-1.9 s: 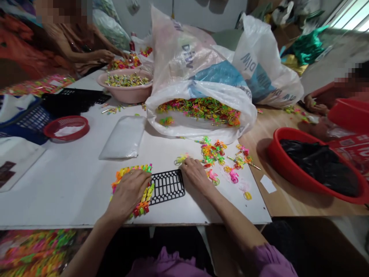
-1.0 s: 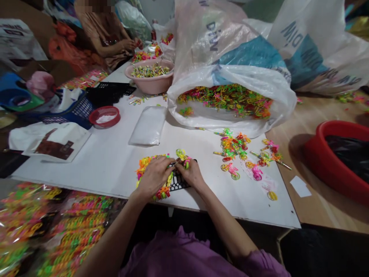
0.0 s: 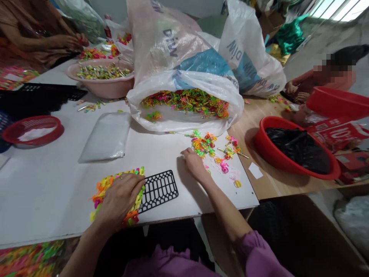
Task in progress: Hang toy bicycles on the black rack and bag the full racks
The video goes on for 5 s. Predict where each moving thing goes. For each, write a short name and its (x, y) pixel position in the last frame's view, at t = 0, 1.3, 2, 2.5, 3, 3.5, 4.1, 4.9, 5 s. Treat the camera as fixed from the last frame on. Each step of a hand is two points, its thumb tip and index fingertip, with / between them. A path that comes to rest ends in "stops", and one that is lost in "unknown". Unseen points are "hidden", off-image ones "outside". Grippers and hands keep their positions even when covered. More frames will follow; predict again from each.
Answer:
black plastic rack: (141, 195) (128, 193) (131, 191) (133, 195) (133, 195) (133, 195) (128, 197) (134, 198) (134, 198)
green and red toy bicycle: (199, 146) (148, 189) (137, 193) (128, 197) hidden hidden hidden hidden hidden
orange toy bicycle: hidden (177, 149) (177, 149) (177, 149) (181, 145) (162, 157) (141, 176) hidden hidden
orange and green toy bicycle: hidden (186, 149) (186, 149) (186, 149) (189, 146) (173, 157) (173, 156) (173, 154) (171, 158)
left hand: (145, 184)/(146, 182) (139, 191)/(138, 185) (130, 207)/(131, 197) (139, 205)/(143, 201) (139, 180)/(142, 177) (139, 182)/(141, 179) (145, 182)/(142, 174) (144, 181)/(147, 182) (143, 178)/(145, 179)
right hand: (184, 160)/(180, 157) (150, 192)/(150, 191) unknown

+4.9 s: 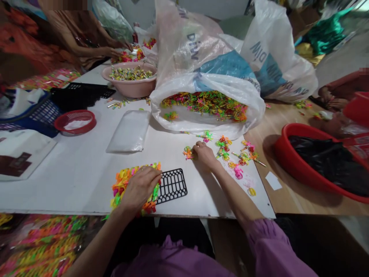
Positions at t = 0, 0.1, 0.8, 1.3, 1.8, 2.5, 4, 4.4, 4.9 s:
black plastic rack: (152, 189) (152, 189) (148, 176) (147, 180) (148, 182) (149, 185) stops
orange and green toy bicycle: (189, 152) (187, 156) (159, 181) (155, 180) hidden hidden hidden hidden hidden
green and pink toy bicycle: (206, 136) (206, 136) (206, 136) (206, 136) (206, 136) (192, 148) (169, 163) (166, 163) (161, 162)
left hand: (161, 174)/(162, 175) (160, 171)/(161, 172) (162, 192)/(162, 182) (158, 186)/(160, 183) (156, 171)/(159, 170) (158, 175)/(160, 173) (167, 169)/(163, 172) (155, 168)/(160, 165) (162, 171)/(162, 170)
right hand: (198, 152)/(194, 151) (195, 156)/(193, 155) (162, 188)/(158, 185) (160, 189)/(158, 187) (154, 175)/(153, 172) (195, 157)/(193, 157) (166, 173)/(169, 171) (164, 171)/(162, 171) (161, 175)/(160, 171)

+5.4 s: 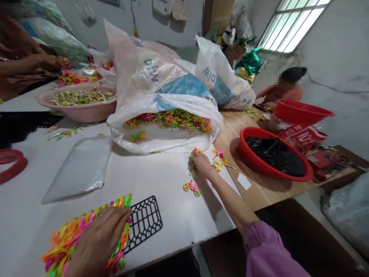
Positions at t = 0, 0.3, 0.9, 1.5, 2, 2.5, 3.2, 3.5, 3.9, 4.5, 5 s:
black plastic rack: (115, 235) (115, 235) (111, 224) (98, 231) (103, 232) (103, 234) (103, 234) (103, 234) (102, 240) (109, 231) (110, 230)
green and red toy bicycle: (193, 158) (164, 182) (153, 186) (145, 198) (133, 222) (134, 227) (129, 223) (130, 223) hidden hidden hidden
left hand: (129, 217)/(132, 211) (130, 214)/(131, 210) (122, 203)/(122, 204) (121, 207)/(116, 192) (117, 242)/(123, 228) (131, 245)/(130, 233) (134, 241)/(138, 231) (133, 241)/(138, 233) (95, 234)/(99, 221) (106, 220)/(108, 215) (103, 219)/(109, 216)
right hand: (195, 161)/(192, 161) (168, 188)/(167, 188) (160, 193)/(162, 193) (140, 217)/(146, 212) (127, 228)/(128, 231) (133, 238)/(130, 234) (138, 237)/(136, 234) stops

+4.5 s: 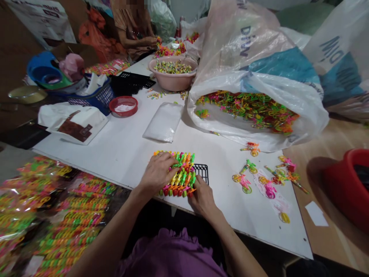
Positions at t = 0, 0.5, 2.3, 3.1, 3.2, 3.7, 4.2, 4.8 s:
orange toy bicycle: (253, 148) (253, 148) (221, 154) (210, 156) (210, 155) (206, 165) (200, 165) (200, 168)
left hand: (179, 166)/(179, 164) (177, 165)/(180, 164) (169, 162)/(173, 156) (207, 163)/(200, 162) (208, 161)/(199, 164) (195, 165)/(200, 162) (204, 167)/(201, 164) (203, 173)/(203, 168)
right hand: (191, 189)/(188, 185) (191, 189)/(189, 186) (223, 164)/(221, 163) (210, 166)/(211, 164) (210, 165)/(210, 164) (201, 170)/(198, 166) (196, 170)/(192, 165) (196, 175)/(194, 172)

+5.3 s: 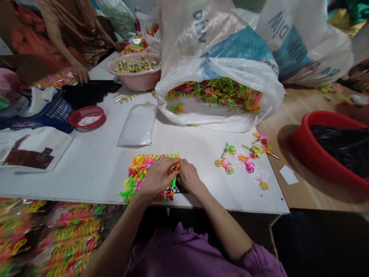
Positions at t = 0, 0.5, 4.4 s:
pink toy bicycle: (261, 138) (261, 138) (183, 170)
left hand: (177, 168)/(182, 162) (174, 164)/(173, 166) (156, 166)/(161, 162)
right hand: (177, 172)/(175, 165) (226, 149)/(230, 153) (178, 174)/(178, 174)

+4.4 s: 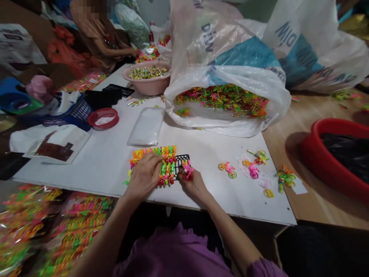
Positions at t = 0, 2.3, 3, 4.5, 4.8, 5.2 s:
green and yellow toy bicycle: hidden (204, 141) (195, 151) (185, 159) (180, 155) hidden
yellow toy bicycle: hidden (204, 127) (209, 133) (209, 133) (209, 133) (206, 136)
left hand: (162, 164)/(167, 161) (171, 183)/(180, 179) (175, 156)/(176, 152) (184, 161)/(186, 158) (182, 159)/(183, 161) (182, 161)/(182, 163)
right hand: (183, 174)/(182, 175) (212, 144)/(207, 139) (200, 157)/(200, 155) (184, 165)/(180, 161) (181, 164)/(181, 163) (204, 147)/(201, 147)

